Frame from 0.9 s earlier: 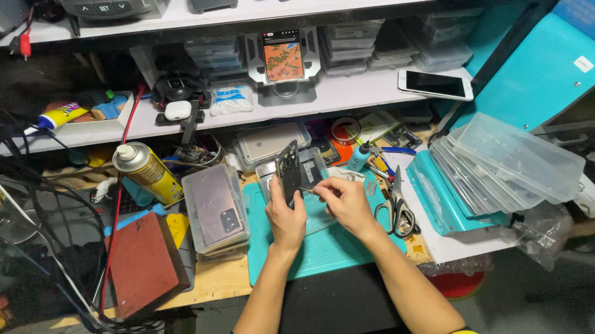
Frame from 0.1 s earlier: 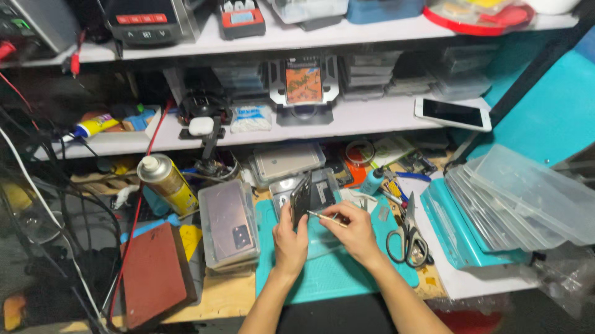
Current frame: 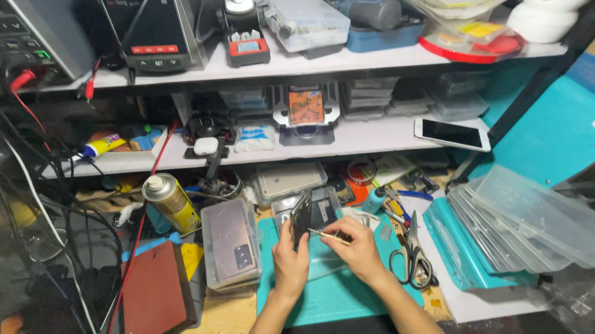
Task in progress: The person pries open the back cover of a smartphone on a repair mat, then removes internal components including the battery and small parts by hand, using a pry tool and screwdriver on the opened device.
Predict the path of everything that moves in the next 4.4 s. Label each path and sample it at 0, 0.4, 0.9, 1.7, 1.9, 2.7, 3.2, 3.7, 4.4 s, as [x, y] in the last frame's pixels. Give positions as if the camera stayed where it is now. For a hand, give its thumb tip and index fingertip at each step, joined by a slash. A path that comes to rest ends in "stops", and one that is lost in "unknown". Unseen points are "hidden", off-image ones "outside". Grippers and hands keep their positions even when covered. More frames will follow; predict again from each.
black smartphone with exposed internals: [301, 219] [295, 229] [293, 210] [296, 207] [299, 203] [281, 214] [299, 212] [296, 209] [295, 209]
thin metal screwdriver: [330, 237] [332, 247] [325, 230] [325, 231] [328, 228] [343, 240] [346, 227] stops
left hand: [306, 233]/[297, 217] [307, 243]/[301, 238] [304, 226]/[295, 216] [304, 223]/[296, 210] [306, 218]/[299, 209] [290, 227]/[263, 206] [322, 235]/[314, 224] [321, 230]/[314, 224] [317, 229]/[314, 226]
right hand: [325, 238]/[327, 232] [326, 249]/[326, 241] [319, 234]/[321, 225] [319, 228]/[318, 225] [318, 228]/[321, 224] [335, 245]/[335, 239] [344, 233]/[342, 226] [338, 233]/[336, 225] [338, 234]/[335, 227]

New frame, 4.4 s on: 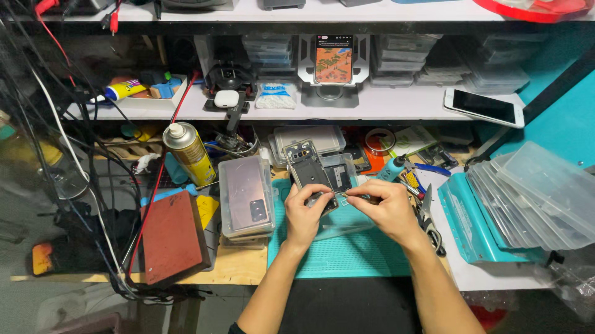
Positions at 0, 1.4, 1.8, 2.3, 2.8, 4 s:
left hand: [330, 195]/[327, 191] [330, 197]/[327, 192] [329, 196]/[324, 185] [313, 190]/[300, 169] [311, 190]/[295, 168] [321, 192]/[311, 174]

